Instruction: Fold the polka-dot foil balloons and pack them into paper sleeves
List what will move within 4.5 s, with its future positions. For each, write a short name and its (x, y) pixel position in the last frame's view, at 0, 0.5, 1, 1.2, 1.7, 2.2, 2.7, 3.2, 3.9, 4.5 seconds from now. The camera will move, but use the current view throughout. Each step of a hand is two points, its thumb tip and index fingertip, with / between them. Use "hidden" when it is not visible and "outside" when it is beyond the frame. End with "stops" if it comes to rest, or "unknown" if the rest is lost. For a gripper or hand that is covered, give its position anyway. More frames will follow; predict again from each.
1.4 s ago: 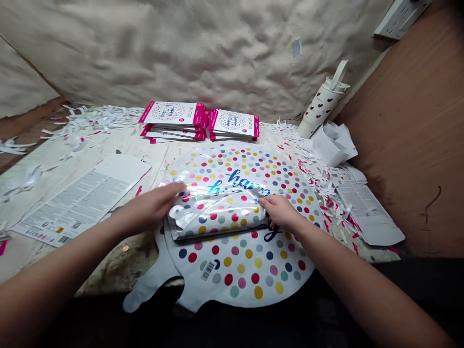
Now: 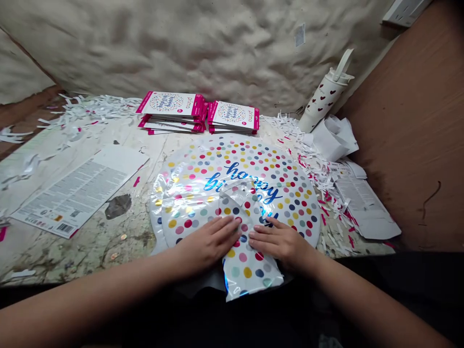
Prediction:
folded polka-dot foil balloon: (248, 242) (243, 202) (241, 200) (242, 200) (234, 188) (269, 183) (273, 194) (270, 215) (266, 216) (258, 214)
white printed paper sleeve: (81, 190) (81, 190) (81, 190) (81, 190) (81, 190) (100, 178) (210, 239) stops
left hand: (225, 250)/(243, 237) (232, 204)/(224, 213) (235, 228)/(240, 222) (236, 215)/(240, 214) (152, 175)/(147, 171) (84, 152)/(91, 160) (236, 220)/(242, 218) (243, 225)/(244, 220) (245, 232)/(244, 229) (242, 232)/(244, 229)
right hand: (265, 249)/(247, 247) (258, 192)/(256, 193) (237, 201)/(229, 186) (242, 198)/(233, 186) (237, 190)/(238, 183) (268, 183)/(269, 177) (277, 191)/(280, 190) (273, 212)/(271, 206) (265, 197)/(266, 199) (262, 189)/(265, 198)

